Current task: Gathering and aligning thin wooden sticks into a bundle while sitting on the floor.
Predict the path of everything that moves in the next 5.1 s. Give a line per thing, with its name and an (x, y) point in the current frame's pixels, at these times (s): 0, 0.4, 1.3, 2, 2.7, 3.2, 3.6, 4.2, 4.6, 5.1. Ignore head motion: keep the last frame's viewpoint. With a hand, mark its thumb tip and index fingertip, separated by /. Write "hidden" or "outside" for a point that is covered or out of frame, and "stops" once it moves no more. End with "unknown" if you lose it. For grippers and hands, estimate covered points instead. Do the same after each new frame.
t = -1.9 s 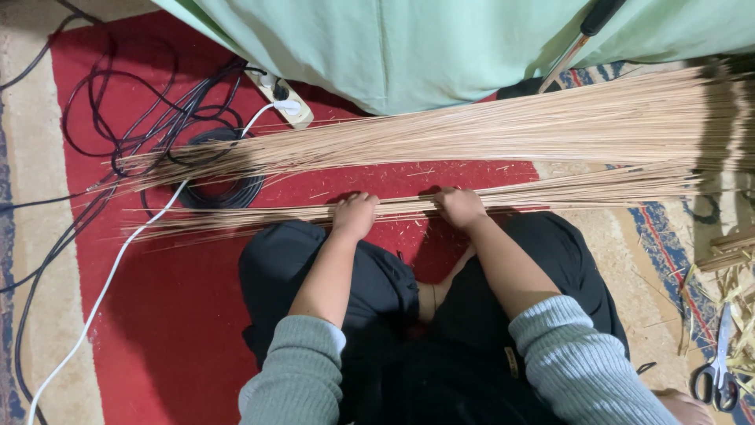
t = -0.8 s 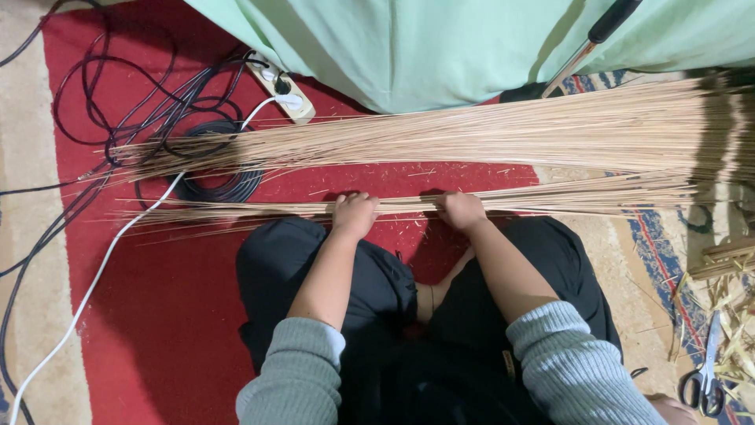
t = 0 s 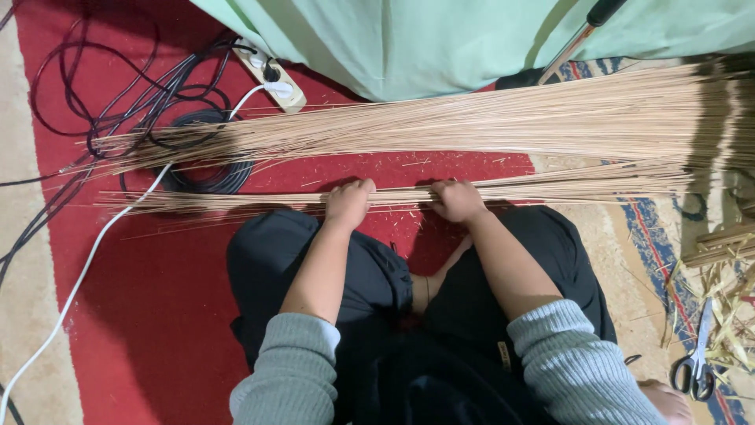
left hand: (368, 205)/(369, 193) (368, 207)/(370, 198) (371, 206)/(370, 198) (367, 204)/(364, 201) (370, 206)/(363, 204) (373, 205)/(366, 205) (370, 202)/(367, 201) (365, 202)/(365, 196) (358, 201)/(364, 198) (347, 190)/(347, 183)
right hand: (434, 206)/(434, 192) (437, 203)/(435, 200) (435, 200)/(429, 192) (442, 202)/(441, 190) (423, 196)/(426, 190) (431, 175)/(430, 183) (404, 222)/(416, 223) (446, 202)/(445, 188) (439, 207)/(437, 195) (462, 187)/(462, 180)

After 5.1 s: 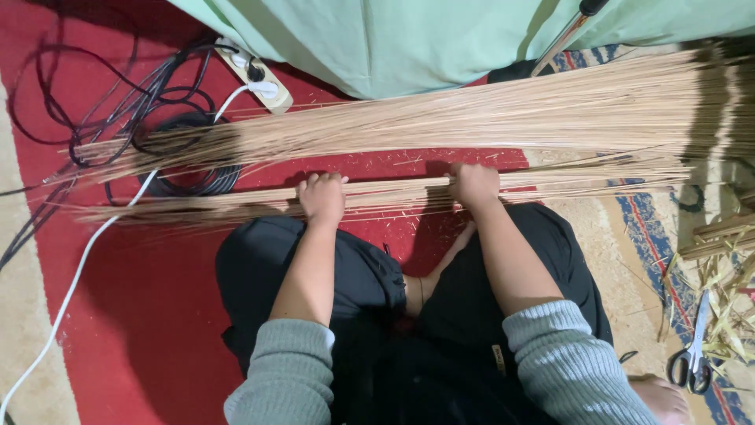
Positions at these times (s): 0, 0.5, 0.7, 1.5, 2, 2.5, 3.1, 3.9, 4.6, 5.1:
left hand: (336, 190)/(336, 183) (351, 204)/(354, 196) stops
right hand: (454, 184)/(453, 176) (434, 196)/(428, 188) (434, 195)/(430, 190) (433, 197)/(427, 191) (430, 195)/(426, 188) (430, 197)/(428, 193) (429, 195)/(426, 184) (424, 187)/(426, 183) (429, 192)/(427, 188) (429, 195)/(422, 181)

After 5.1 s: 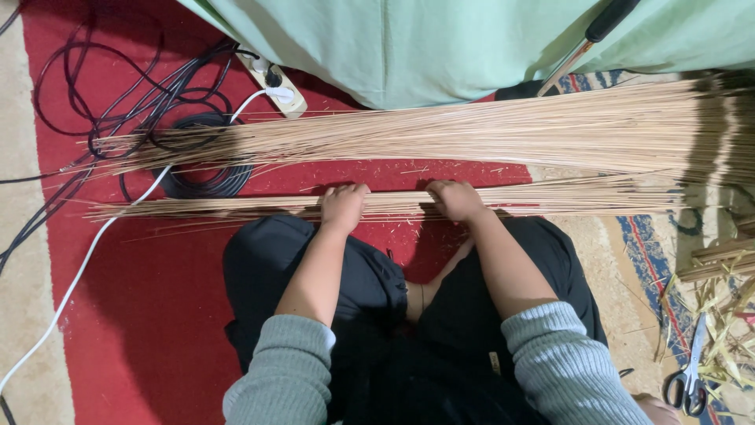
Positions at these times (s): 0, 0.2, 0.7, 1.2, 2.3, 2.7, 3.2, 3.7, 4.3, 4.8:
left hand: (361, 205)/(363, 197) (362, 207)/(364, 194) (363, 207)/(364, 198) (360, 207)/(363, 200) (362, 209)/(365, 198) (362, 209)/(363, 200) (363, 209)/(364, 203) (363, 210)/(364, 202) (372, 216)/(368, 204) (363, 209)/(362, 199)

